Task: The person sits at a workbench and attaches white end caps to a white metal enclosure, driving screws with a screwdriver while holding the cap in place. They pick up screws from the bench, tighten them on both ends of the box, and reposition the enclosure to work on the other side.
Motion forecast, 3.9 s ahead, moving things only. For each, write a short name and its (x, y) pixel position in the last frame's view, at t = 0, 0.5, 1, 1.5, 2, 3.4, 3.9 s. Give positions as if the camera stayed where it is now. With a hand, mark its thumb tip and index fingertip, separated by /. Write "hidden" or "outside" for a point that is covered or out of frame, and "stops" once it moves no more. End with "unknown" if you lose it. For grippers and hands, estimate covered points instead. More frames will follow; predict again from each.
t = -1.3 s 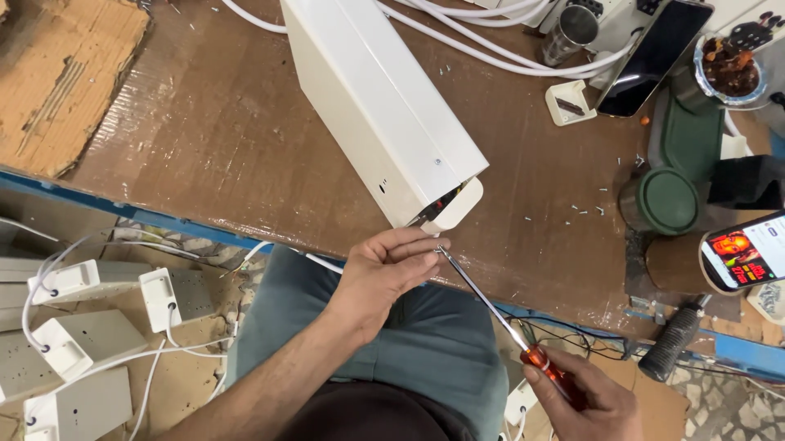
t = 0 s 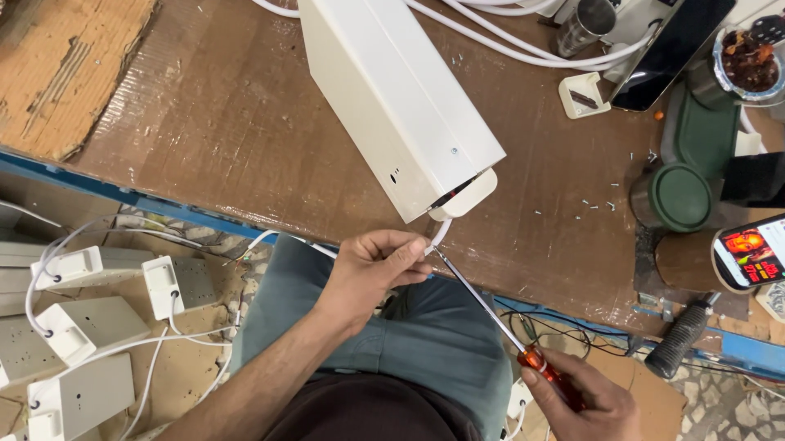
red-handled screwdriver: (522, 349) (520, 352) (510, 342) (510, 333) (509, 320) (514, 313) (517, 317)
small silver screw: (433, 246) (429, 255) (440, 236) (441, 219) hidden hidden hidden
left hand: (415, 246)/(426, 245) (417, 244)/(427, 249) (427, 226)/(446, 228) (427, 210)/(450, 212) (426, 206)/(456, 207) (436, 224)/(451, 216) (432, 227)/(448, 216)
right hand: (531, 375)/(542, 355) (527, 378)/(538, 356) (516, 366)/(522, 350) (516, 358)/(525, 340) (511, 348)/(530, 326) (527, 338)/(532, 320) (532, 343)/(538, 324)

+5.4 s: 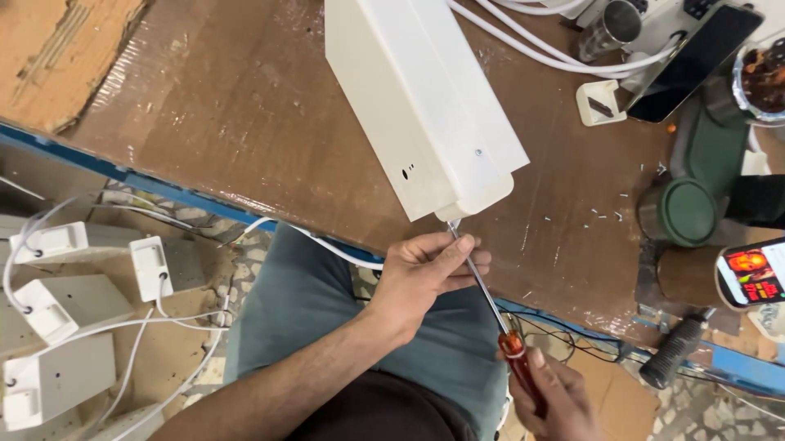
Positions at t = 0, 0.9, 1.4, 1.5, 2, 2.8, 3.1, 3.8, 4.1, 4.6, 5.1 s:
red-handled screwdriver: (504, 331) (490, 334) (485, 333) (493, 332) (490, 328) (483, 332) (473, 325) (475, 327) (478, 325) (468, 330) (466, 333)
white plastic end cap: (476, 198) (462, 197) (459, 198) (460, 201) (459, 199) (454, 197) (454, 190) (453, 197) stops
left hand: (462, 242)/(475, 246) (449, 234)/(462, 240) (443, 230)/(455, 235) (445, 230)/(458, 235) (445, 229)/(456, 234) (440, 225)/(449, 231) (438, 229)/(449, 231) (438, 230)/(446, 238) (438, 228)/(445, 237) (435, 229)/(441, 239) (433, 234)/(441, 237)
right hand: (535, 356)/(507, 354) (518, 366)/(489, 383) (511, 356)/(492, 363) (497, 364)/(508, 344) (505, 363)/(504, 351) (486, 370)/(506, 343) (499, 351)/(467, 355) (488, 359)/(485, 349) (484, 364)/(492, 342) (486, 358)/(475, 353) (479, 360)/(473, 349)

